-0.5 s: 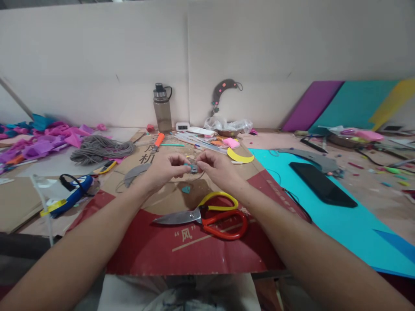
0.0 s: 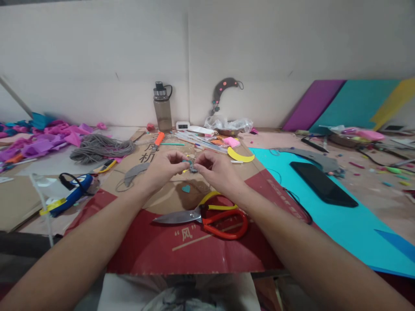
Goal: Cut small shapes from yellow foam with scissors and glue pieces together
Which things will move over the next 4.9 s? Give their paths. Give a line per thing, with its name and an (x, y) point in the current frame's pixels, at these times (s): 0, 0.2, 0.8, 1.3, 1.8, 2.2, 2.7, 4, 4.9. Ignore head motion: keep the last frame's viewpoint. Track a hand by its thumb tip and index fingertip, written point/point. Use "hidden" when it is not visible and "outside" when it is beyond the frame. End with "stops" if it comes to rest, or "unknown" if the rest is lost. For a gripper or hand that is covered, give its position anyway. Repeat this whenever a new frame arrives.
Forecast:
blue hot glue gun: hidden hidden hidden hidden hidden hidden hidden (217, 159) (212, 139)
teal foam piece on gray string: (191, 163) (192, 163) (193, 162) (194, 165) (194, 168) (194, 170) (192, 171) (164, 140) (171, 142)
left hand: (191, 165)/(189, 164) (192, 164)/(189, 164) (196, 166)/(190, 163) (195, 164)/(194, 164) (195, 165)/(193, 166) (195, 169)/(192, 164) (195, 166)/(192, 168) (161, 137)/(160, 139) (167, 140)/(167, 142)
right hand: (195, 164)/(195, 167) (195, 164)/(196, 167) (197, 163)/(198, 167) (199, 164)/(199, 167) (200, 166)/(200, 170) (200, 168)/(200, 171) (196, 167)/(197, 171) (218, 163)/(222, 161) (206, 154)/(209, 154)

